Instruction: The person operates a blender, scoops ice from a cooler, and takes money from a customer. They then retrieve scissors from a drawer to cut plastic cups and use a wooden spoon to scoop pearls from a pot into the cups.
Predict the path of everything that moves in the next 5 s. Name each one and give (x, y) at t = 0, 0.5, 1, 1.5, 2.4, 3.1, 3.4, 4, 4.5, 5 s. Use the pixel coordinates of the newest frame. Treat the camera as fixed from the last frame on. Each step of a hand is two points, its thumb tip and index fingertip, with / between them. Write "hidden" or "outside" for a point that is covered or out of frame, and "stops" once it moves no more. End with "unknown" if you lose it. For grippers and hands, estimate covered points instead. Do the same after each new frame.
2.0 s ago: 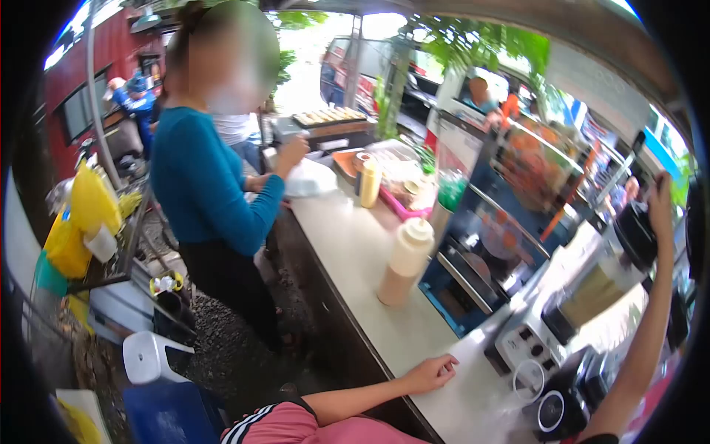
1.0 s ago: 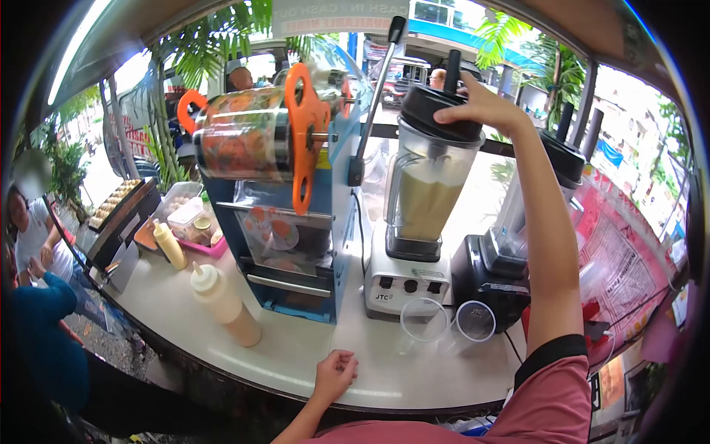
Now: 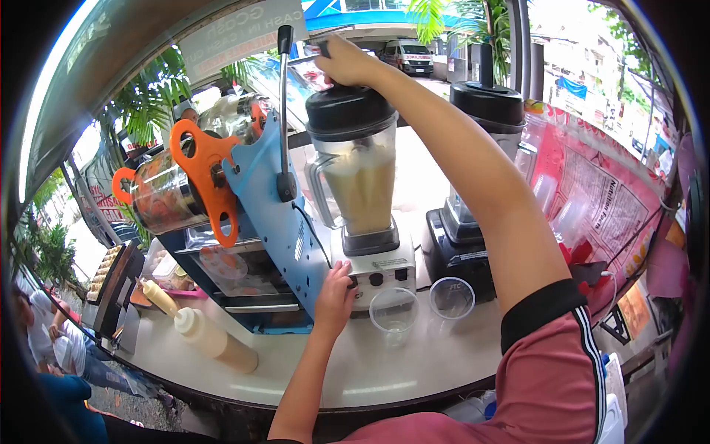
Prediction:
black blender tamper: (328, 53) (352, 49) (339, 59) (343, 44) (341, 45) (336, 70) stops
clear plastic cup: (394, 317) (394, 317) (394, 317) (394, 317) (394, 317) (394, 317) (394, 317) (394, 317) (396, 359) (342, 440)
clear plastic cup: (448, 305) (448, 305) (448, 305) (448, 305) (448, 305) (448, 305) (448, 305) (448, 305) (450, 309) (361, 395)
left hand: (355, 289)/(351, 282) (355, 290)/(348, 287) (354, 288)/(350, 264) (352, 289)/(346, 267) (352, 291)/(345, 265) (351, 290)/(345, 270) (350, 288)/(345, 268) (393, 344)/(367, 315) (384, 404)/(386, 358) (292, 409)/(332, 406)
right hand: (314, 62)/(327, 54) (335, 53)/(358, 33) (327, 72)/(325, 57) (313, 60)/(355, 30) (326, 48)/(350, 36) (336, 113)/(340, 83) (338, 119)/(335, 86) (449, 317)/(448, 259) (444, 329)/(453, 283) (324, 434)/(329, 374)

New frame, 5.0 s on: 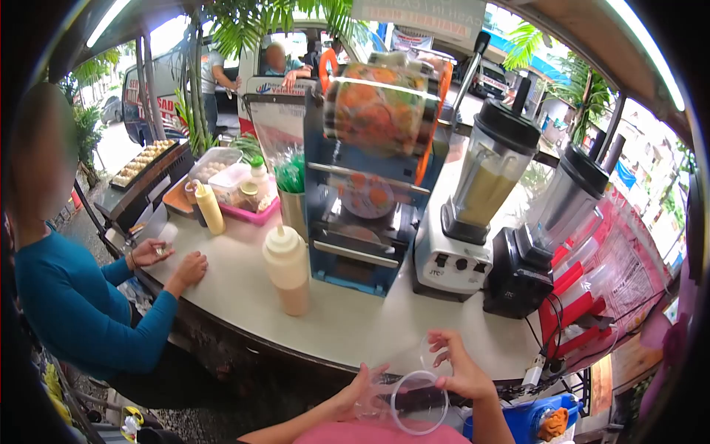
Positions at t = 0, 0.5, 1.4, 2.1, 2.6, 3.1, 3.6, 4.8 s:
clear plastic cup: (404, 402) (329, 376) (376, 355) (369, 352) (370, 351) (371, 351) (375, 355) (374, 357)
clear plastic cup: (427, 362) (367, 351) (405, 326) stops
left hand: (364, 363)/(390, 368) (297, 346)/(330, 353) (353, 312)/(377, 330) stops
right hand: (427, 386)/(433, 331) (363, 362)/(356, 336) (382, 370)/(384, 376) (328, 400)/(331, 399) (416, 338)/(416, 346) (405, 344)/(407, 349) stops

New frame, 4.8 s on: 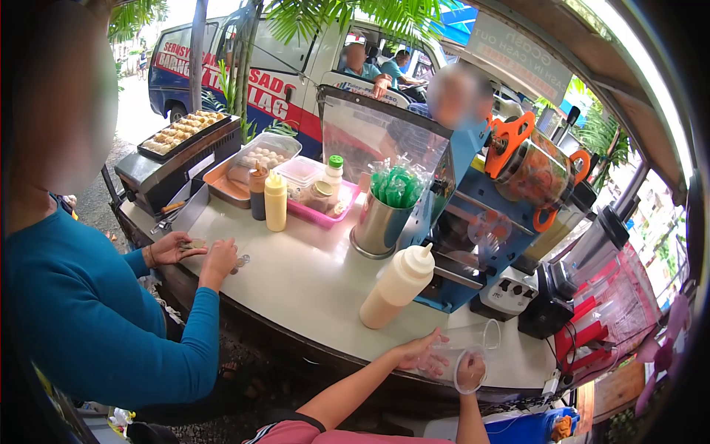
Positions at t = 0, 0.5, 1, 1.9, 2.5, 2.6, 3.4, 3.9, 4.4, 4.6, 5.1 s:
clear plastic cup: (455, 367) (453, 369) (419, 343) hidden hidden hidden hidden hidden hidden hidden hidden
clear plastic cup: (472, 337) (471, 340) (455, 331) hidden hidden hidden hidden hidden hidden hidden hidden
left hand: (437, 328)/(448, 344) (437, 327)/(448, 340) (426, 328)/(434, 334) unknown
right hand: (468, 354)/(466, 358) (467, 358)/(469, 360) (479, 428)/(470, 434) unknown

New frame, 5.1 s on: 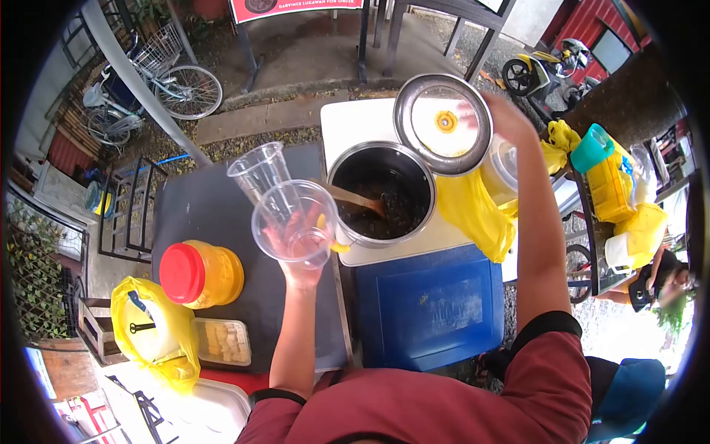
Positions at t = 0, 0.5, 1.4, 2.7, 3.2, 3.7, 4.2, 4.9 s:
clear plastic cup: (296, 226) (292, 230) (322, 207) (307, 201) (268, 219) (333, 231) (380, 214) (365, 265)
clear plastic cup: (264, 178) (265, 196) (288, 181) (278, 170) (258, 163) (322, 179) (371, 148) (356, 174)
wooden spoon: (353, 199) (363, 194) (398, 184) (395, 211) (407, 209) (435, 195) (456, 132) (431, 166)
left hand: (265, 230)/(303, 205) (275, 246)/(309, 229) (276, 226)/(324, 206) (266, 217)/(318, 196) (240, 224)/(271, 205) (271, 210)/(299, 201) (316, 183)/(354, 179) (305, 194)/(316, 177)
right hand: (469, 106)/(461, 97) (350, 189)/(354, 166) (431, 169)/(428, 170) (418, 212)/(433, 210) (433, 221)/(438, 235) (459, 214)/(459, 231) (499, 178)/(506, 183) (471, 161)/(478, 166)

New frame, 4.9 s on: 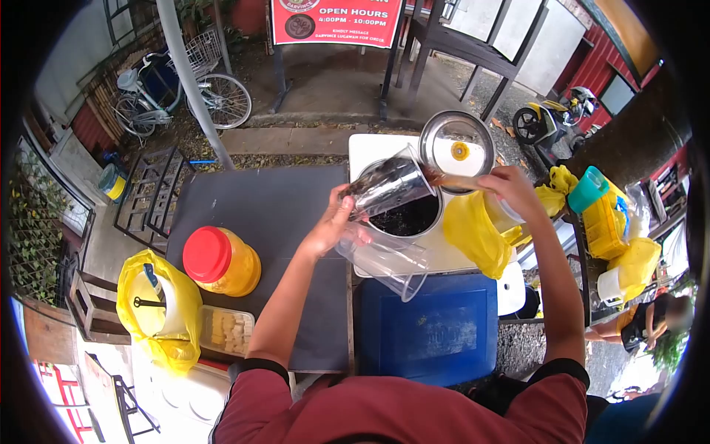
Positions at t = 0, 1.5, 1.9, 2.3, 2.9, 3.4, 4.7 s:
clear plastic cup: (385, 261) (355, 235) (387, 213) (385, 193) (371, 208) (373, 204) (376, 204)
clear plastic cup: (386, 185) (392, 168) (409, 153) (409, 152) (406, 160) (409, 166) (408, 171)
wooden spoon: (446, 181) (466, 162) (439, 167) (433, 164) (431, 175) (437, 170) (440, 179)
left hand: (347, 193)/(351, 186) (352, 166)/(374, 196) (370, 143)/(377, 144) (366, 141)/(371, 119) (364, 149)/(367, 116) (367, 139)/(378, 123) (385, 135)/(376, 144)
right hand: (475, 182)/(481, 188) (493, 167)/(503, 173) (468, 177)/(477, 172) (464, 182)/(474, 180) (465, 196)/(472, 193) (472, 189)/(474, 183) (471, 199)/(467, 192)

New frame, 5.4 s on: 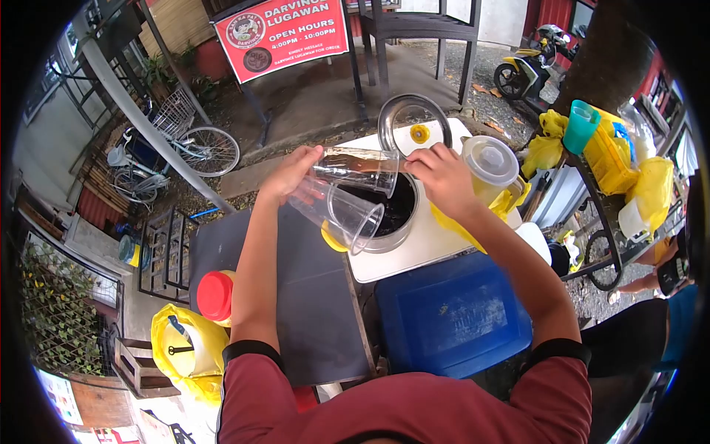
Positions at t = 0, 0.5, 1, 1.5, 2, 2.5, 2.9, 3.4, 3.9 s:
clear plastic cup: (338, 213) (324, 211) (313, 221) (319, 200) (313, 196) (301, 200) (342, 178) (364, 184) (334, 171)
clear plastic cup: (357, 170) (338, 169) (325, 167) (309, 167) (303, 169) (270, 180) (313, 151) (327, 144) (299, 140)
wooden spoon: (379, 168) (417, 176) (417, 183) (389, 205) (384, 219) (397, 200) (397, 147) (402, 174) (394, 163)
left hand: (319, 146)/(318, 157) (302, 156)/(301, 146) (286, 175)/(283, 150) (287, 212)/(292, 204) (287, 215)/(292, 209) (256, 210)/(245, 207) (290, 180)/(285, 179) (309, 171)/(295, 166) (291, 174)/(268, 167)
right hand: (426, 173)/(416, 168) (459, 181)/(450, 177) (466, 185)/(461, 185) (403, 204)/(407, 200) (407, 220)/(422, 220) (421, 212)/(431, 219) (428, 169)/(439, 163) (441, 167)/(437, 158) (424, 168)/(429, 171)

